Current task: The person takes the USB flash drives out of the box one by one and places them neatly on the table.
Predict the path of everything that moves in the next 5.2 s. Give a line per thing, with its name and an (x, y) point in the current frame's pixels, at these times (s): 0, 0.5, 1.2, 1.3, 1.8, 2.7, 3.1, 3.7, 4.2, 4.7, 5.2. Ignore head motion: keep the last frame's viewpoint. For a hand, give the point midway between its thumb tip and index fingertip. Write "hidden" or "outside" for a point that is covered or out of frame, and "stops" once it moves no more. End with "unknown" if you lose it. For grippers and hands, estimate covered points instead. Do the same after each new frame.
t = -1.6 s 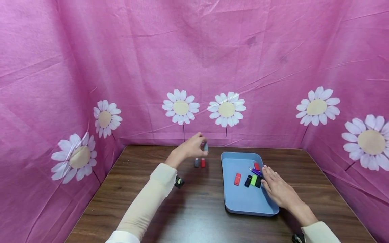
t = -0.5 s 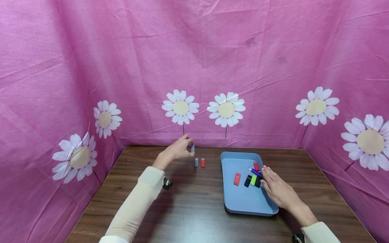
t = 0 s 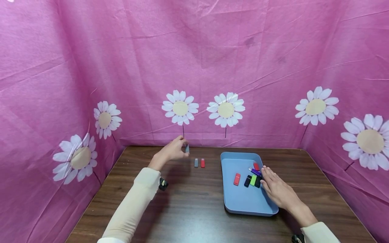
gray USB flash drive: (187, 149) (184, 151) (185, 156) (186, 157) (188, 161) stops
left hand: (192, 151) (189, 152) (190, 158) (191, 159) (192, 162) (193, 165) (193, 165) (195, 156) (211, 151) (232, 153) (247, 161)

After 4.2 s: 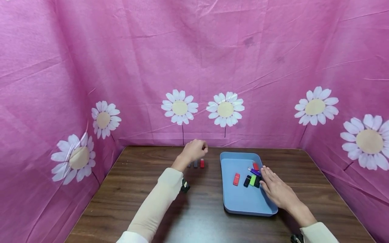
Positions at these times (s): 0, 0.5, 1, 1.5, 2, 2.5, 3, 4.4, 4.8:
left hand: (211, 151) (231, 153) (246, 161) (257, 168) (261, 172) (258, 173) (253, 169) (249, 172) (249, 170)

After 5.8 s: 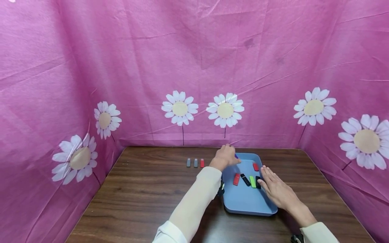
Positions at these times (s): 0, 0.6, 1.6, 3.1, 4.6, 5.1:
purple USB flash drive: (236, 156) (224, 149) (206, 144) (182, 144) (183, 160) (183, 161)
left hand: (242, 158) (229, 150) (210, 145) (186, 146) (187, 162) (188, 164)

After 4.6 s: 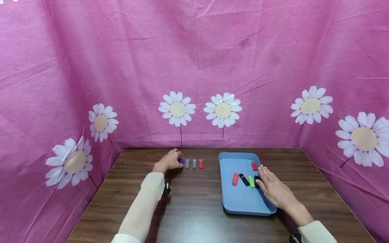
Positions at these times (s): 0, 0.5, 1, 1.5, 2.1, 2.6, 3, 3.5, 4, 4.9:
left hand: (185, 163) (186, 165) (185, 165) (184, 163) (186, 152) (200, 147) (215, 146) (234, 150) (248, 157) unknown

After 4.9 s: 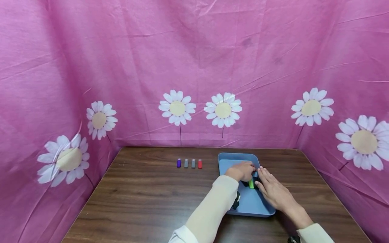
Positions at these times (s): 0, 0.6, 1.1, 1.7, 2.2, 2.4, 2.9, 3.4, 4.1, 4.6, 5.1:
red USB flash drive: hidden hidden (252, 177) (247, 174) hidden hidden hidden hidden (235, 157) (222, 153) (207, 148)

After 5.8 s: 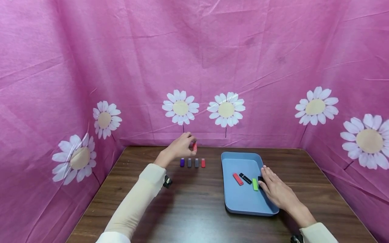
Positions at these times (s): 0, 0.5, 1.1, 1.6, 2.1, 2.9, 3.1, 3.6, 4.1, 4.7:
red USB flash drive: (195, 147) (185, 150) (177, 154) (175, 159) stops
left hand: (200, 148) (189, 151) (180, 155) (178, 160) (178, 162) (179, 160) (180, 155) (197, 148) (227, 152) (245, 167)

